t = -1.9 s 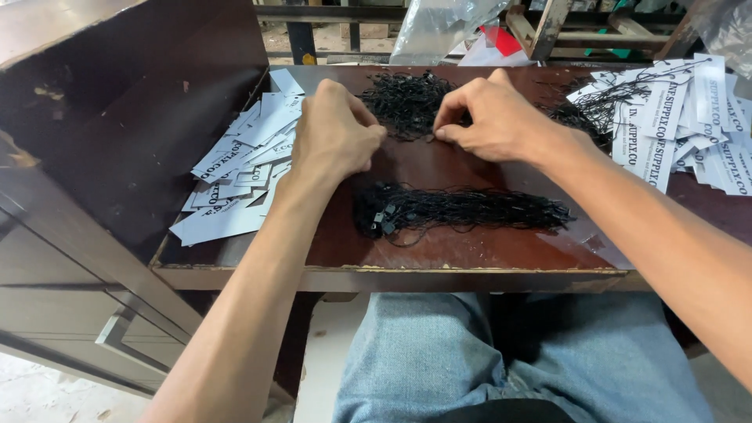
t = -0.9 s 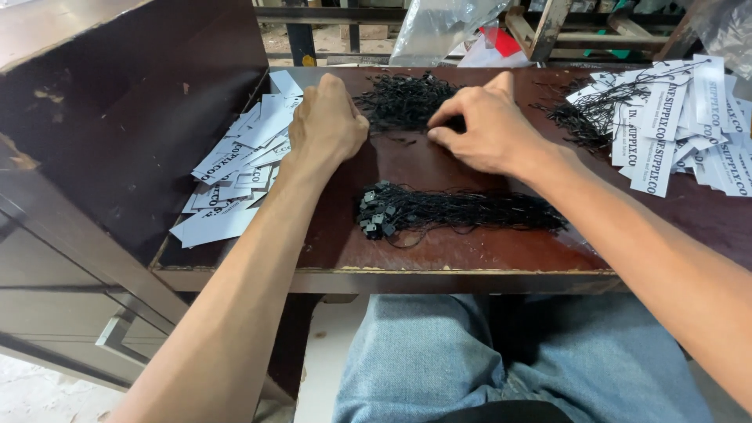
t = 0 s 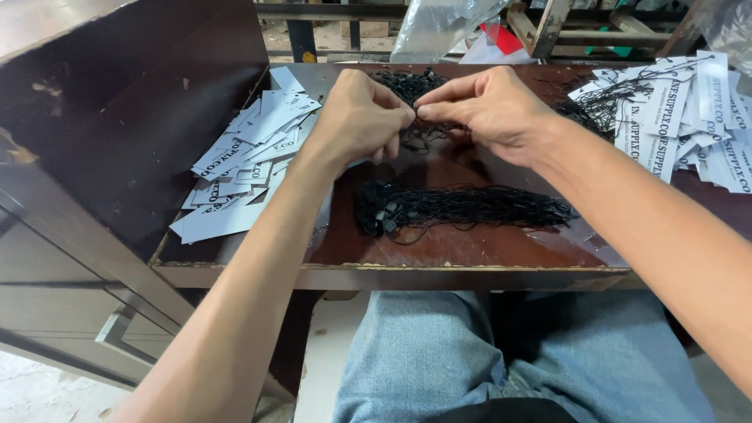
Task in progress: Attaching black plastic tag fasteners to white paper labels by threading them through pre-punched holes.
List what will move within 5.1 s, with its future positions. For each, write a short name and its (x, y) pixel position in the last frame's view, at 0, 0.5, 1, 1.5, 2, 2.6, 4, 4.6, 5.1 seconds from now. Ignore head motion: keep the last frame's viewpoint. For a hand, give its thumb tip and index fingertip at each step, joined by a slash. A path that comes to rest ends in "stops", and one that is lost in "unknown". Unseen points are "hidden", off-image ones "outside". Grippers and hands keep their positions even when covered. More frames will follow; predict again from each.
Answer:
black string tag fastener: (416, 118) (427, 116) (436, 123) (437, 133) (414, 130) (417, 122) (451, 190) hidden hidden
left hand: (405, 118)/(415, 131) (360, 119)/(364, 118) (430, 104)/(424, 123) (449, 117)/(441, 126) (415, 124)/(376, 80) (397, 136)/(334, 87) (369, 199)/(383, 180) (374, 139)/(362, 84) (379, 128)/(398, 135)
right hand: (417, 115)/(416, 107) (455, 118)/(450, 115) (439, 126)/(445, 123) (428, 153)/(432, 102) (415, 146)/(397, 115) (429, 119)/(427, 93) (535, 187)/(530, 193) (408, 135)/(404, 112) (426, 99)/(428, 88)

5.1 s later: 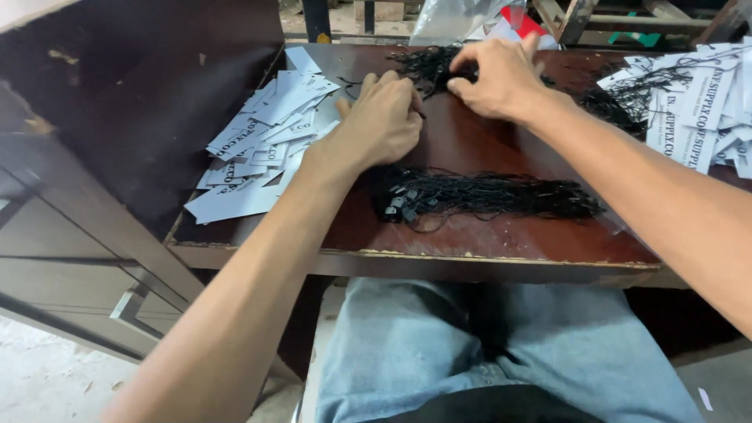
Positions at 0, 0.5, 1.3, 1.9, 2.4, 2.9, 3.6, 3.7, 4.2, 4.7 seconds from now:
tangled pile of black tag fasteners: (441, 68) (483, 62) (499, 48) stops
black string tag fastener: hidden hidden hidden hidden (396, 158) (437, 124) (441, 106) (446, 101) (468, 93) (476, 97)
left hand: (401, 111)/(419, 120) (326, 96)/(318, 62) (318, 126)/(310, 108) (322, 75)/(318, 80) (379, 62)/(393, 68) (438, 129)/(438, 100) (441, 112)/(439, 105) (435, 107)/(435, 103) (412, 97)/(413, 77) (417, 94)/(411, 81)
right hand: (449, 82)/(451, 71) (449, 79)/(440, 72) (539, 147)/(535, 148) (414, 151)/(404, 151) (405, 149)/(409, 147) (426, 91)/(435, 97) (455, 88)/(457, 85) (475, 82)/(477, 81) (557, 94)/(537, 83) (555, 117)/(538, 107)

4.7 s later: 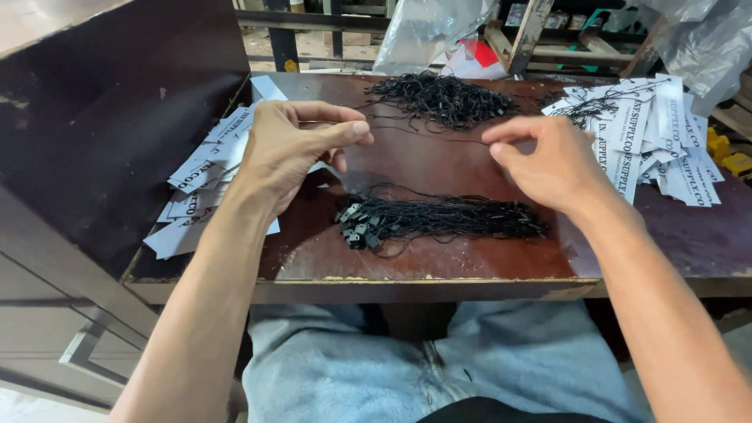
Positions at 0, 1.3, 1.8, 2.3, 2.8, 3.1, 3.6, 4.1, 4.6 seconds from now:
white printed paper label: hidden hidden hidden (318, 121) (354, 163) (358, 170) (369, 169) (370, 170) (363, 165)
black string tag fastener: (425, 133) (402, 168) (398, 171) (398, 175) (400, 176) (401, 177) (399, 171) (401, 173) (400, 165)
left hand: (369, 134)/(364, 120) (298, 126)/(273, 98) (274, 145)/(263, 115) (325, 125)/(334, 113) (385, 142)/(376, 140) (397, 129)/(389, 149) (393, 133)/(392, 134) (391, 129)/(390, 137) (381, 120)/(383, 143)
right hand: (498, 149)/(484, 140) (411, 145)/(413, 144) (401, 152)/(401, 152) (384, 147)/(388, 152) (373, 142)/(387, 149) (387, 143)/(389, 147) (383, 141)/(383, 141) (388, 140)/(384, 145) (389, 136)/(382, 147)

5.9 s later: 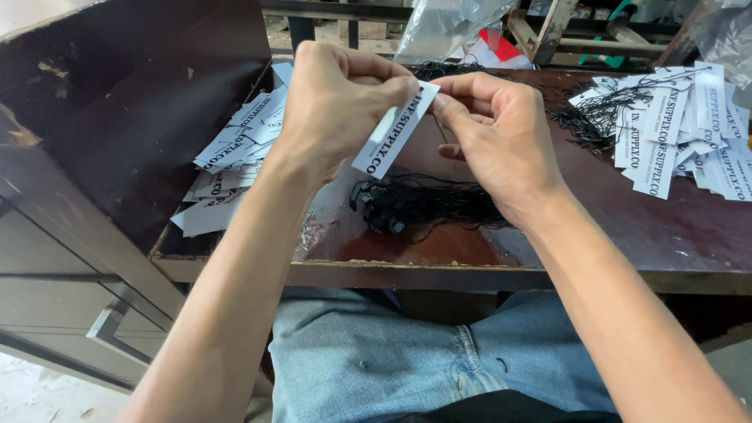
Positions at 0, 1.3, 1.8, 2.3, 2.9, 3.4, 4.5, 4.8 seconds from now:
white printed paper label: (395, 129) (451, 98) (466, 98) (619, 68) (655, 100) stops
black string tag fastener: (444, 139) (420, 78) (430, 77) (534, 82) (632, 87) hidden hidden hidden
black string tag fastener: hidden hidden hidden hidden hidden (378, 179) (368, 139) (370, 144)
left hand: (415, 84)/(419, 90) (326, 97)/(331, 101) (299, 119)/(302, 123) (319, 127)/(313, 129) (321, 130)/(315, 144) (356, 191)/(356, 199) (349, 162)/(349, 166) (330, 183)/(331, 188)
right hand: (425, 95)/(420, 96) (463, 128)/(464, 116) (479, 128)/(480, 118) (619, 86)/(641, 82) (653, 88)/(679, 91) (406, 166)/(410, 164) (389, 102)/(384, 104) (414, 85)/(406, 88)

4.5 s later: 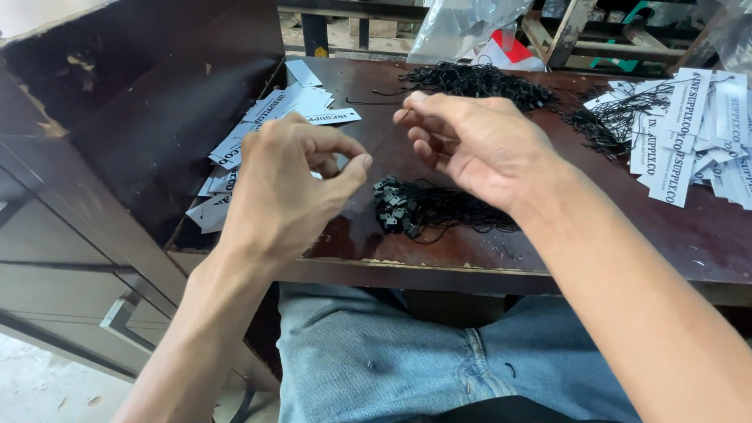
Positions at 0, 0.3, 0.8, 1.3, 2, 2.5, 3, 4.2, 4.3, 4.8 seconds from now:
white printed paper label: hidden hidden hidden hidden hidden hidden (302, 111) (303, 161) (307, 155) (300, 153)
black string tag fastener: (385, 139) (387, 143) (412, 139) (392, 176) (371, 177) (369, 178) (368, 178) (345, 188) stops
left hand: (367, 161)/(367, 165) (347, 182)/(347, 187) (328, 169)/(333, 174) (302, 160)/(293, 137) (278, 158)/(275, 140) (298, 150)/(275, 127) (254, 126)/(252, 158) (311, 170)/(326, 171) (306, 161)/(327, 172) (304, 154)/(333, 134)
right hand: (408, 102)/(403, 104) (432, 85)/(424, 88) (431, 82)/(425, 87) (377, 112)/(374, 119) (358, 127)/(356, 135) (357, 132)/(354, 140) (352, 141)/(355, 146) (312, 150)/(308, 152) (325, 134)/(322, 142) (329, 154)/(334, 158)

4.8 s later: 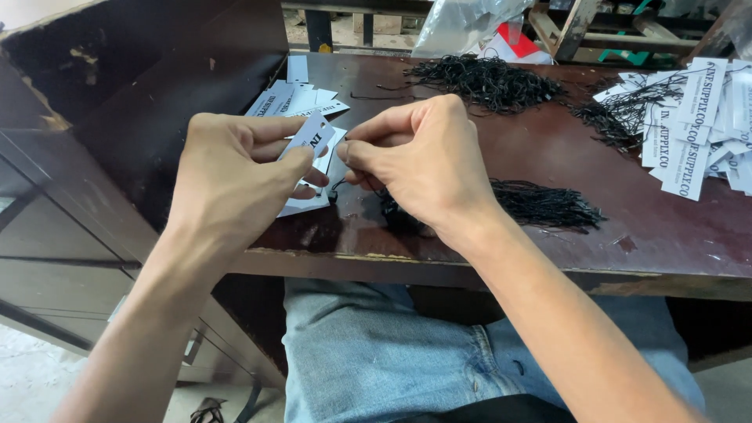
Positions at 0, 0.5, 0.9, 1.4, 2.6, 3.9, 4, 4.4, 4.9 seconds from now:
white printed paper label: (303, 147) (312, 150) (301, 160) (302, 170) (298, 183) (322, 184) (321, 182) (311, 176) (313, 164)
black string tag fastener: (347, 180) (349, 177) (351, 175) (352, 186) (347, 189) (343, 119) (342, 118) (362, 106) (379, 104)
left hand: (307, 148)/(336, 128) (327, 151)/(332, 130) (320, 146)/(321, 120) (324, 154)/(334, 122) (330, 149)/(332, 128) (320, 139)/(316, 144) (315, 138)/(311, 140) (304, 128)/(299, 132) (303, 120)/(295, 129)
right hand: (333, 147)/(338, 152) (328, 138)/(334, 161) (345, 141)/(337, 154) (325, 145)/(325, 163) (340, 132)/(329, 156) (358, 105)/(361, 107) (365, 103)/(368, 97) (422, 74)/(424, 75) (462, 79)/(461, 79)

